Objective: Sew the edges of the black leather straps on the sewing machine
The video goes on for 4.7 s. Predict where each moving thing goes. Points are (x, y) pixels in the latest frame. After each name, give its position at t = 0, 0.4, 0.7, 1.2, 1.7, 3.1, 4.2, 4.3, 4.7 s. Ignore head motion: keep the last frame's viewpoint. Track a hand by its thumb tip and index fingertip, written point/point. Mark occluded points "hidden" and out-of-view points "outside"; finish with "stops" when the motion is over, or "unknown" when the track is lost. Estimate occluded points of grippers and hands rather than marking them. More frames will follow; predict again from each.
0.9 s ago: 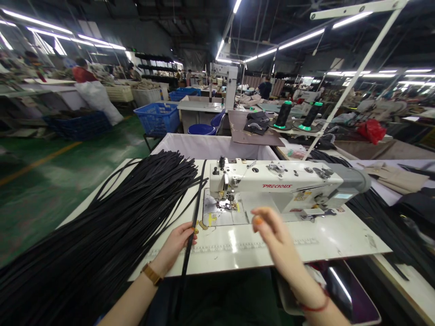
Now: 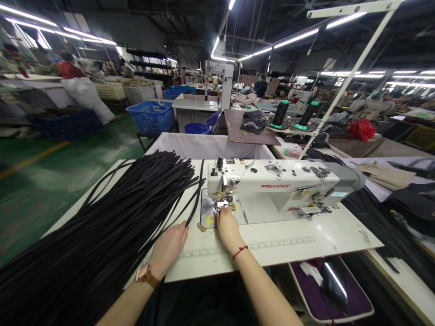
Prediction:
black leather strap: (187, 225) (188, 226) (191, 224) (191, 225) (190, 223) (191, 223) (190, 221) (191, 223) (200, 225)
left hand: (186, 227)/(187, 224) (187, 230)/(188, 233) (189, 229)/(192, 225) (191, 229)/(194, 226) (190, 227)/(192, 224) (191, 227)/(193, 224) (192, 227)/(192, 222) (193, 227)/(194, 223) (203, 231)/(205, 225)
right hand: (220, 213)/(219, 213) (216, 209)/(215, 210) (217, 206)/(216, 214) (213, 208)/(217, 217) (223, 216)/(220, 220) (217, 211)/(217, 213) (209, 226)/(210, 222) (214, 227)/(216, 225) (214, 225)/(214, 222)

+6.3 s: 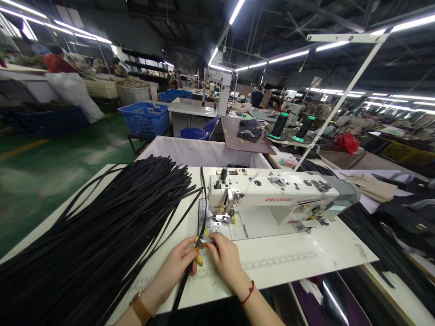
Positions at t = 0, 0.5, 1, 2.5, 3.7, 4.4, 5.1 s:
black leather strap: (199, 241) (199, 244) (197, 243) (208, 253) (213, 250) (217, 249) (216, 246)
small thread snips: (207, 239) (206, 238) (204, 240) (225, 266) (229, 267) (233, 268) (234, 266)
left hand: (201, 248)/(201, 238) (200, 249)/(201, 242) (198, 247)/(199, 241) (210, 232)/(209, 226) (212, 217)/(207, 218) (211, 217)/(205, 220) (213, 220)/(210, 223)
right hand: (209, 245)/(208, 241) (208, 241)/(205, 238) (205, 244)/(204, 241) (214, 268)/(212, 249) (218, 269)/(216, 250) (224, 271)/(220, 250) (224, 268)/(219, 249)

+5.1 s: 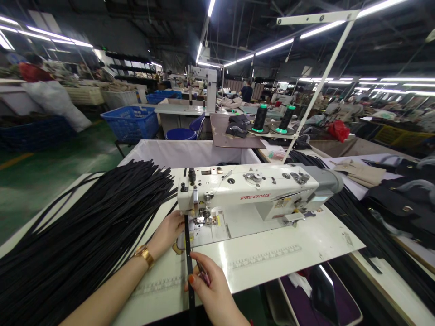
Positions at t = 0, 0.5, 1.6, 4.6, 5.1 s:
small thread snips: (203, 272) (199, 276) (201, 282) hidden (216, 261)
right hand: (190, 275)/(190, 254) (186, 279)/(186, 258) (188, 287)/(188, 263) unknown

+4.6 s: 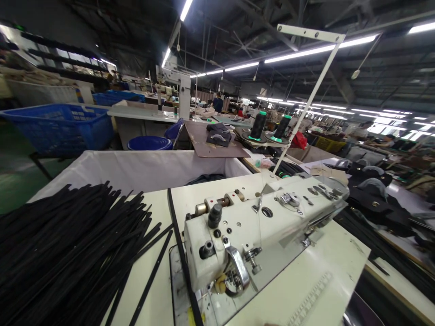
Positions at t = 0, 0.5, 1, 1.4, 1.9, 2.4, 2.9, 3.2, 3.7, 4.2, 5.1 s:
small thread snips: hidden outside outside hidden outside hidden outside outside outside (418, 287) outside

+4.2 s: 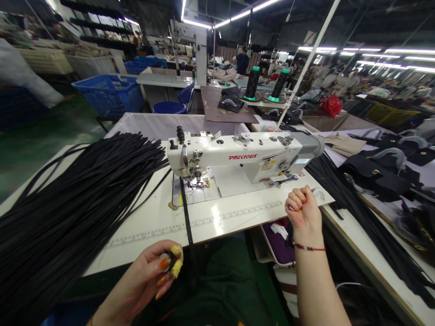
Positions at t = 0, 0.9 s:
small thread snips: (310, 192) (241, 229)
metal bobbin with black thread: (166, 262) (182, 260)
left hand: (170, 259)/(180, 254) (188, 258)/(193, 250)
right hand: (305, 185)/(309, 198) (232, 230)/(230, 243)

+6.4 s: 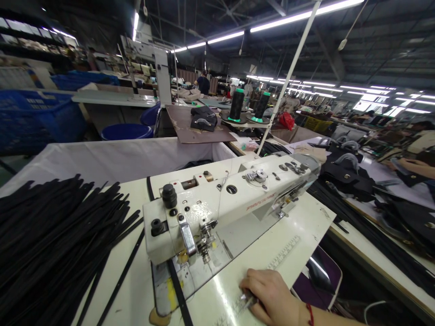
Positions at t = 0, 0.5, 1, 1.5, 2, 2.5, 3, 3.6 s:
black leather strap: (183, 306) (183, 306) (183, 306) (181, 311) (163, 320) (162, 309) (164, 294) (184, 298)
small thread snips: (247, 299) (249, 297) outside outside outside (186, 307) (194, 298) (192, 306)
right hand: (253, 297)/(242, 292) (255, 302)/(243, 295) outside outside outside (184, 311)/(177, 311) (191, 300)/(181, 302) (193, 319)/(181, 301)

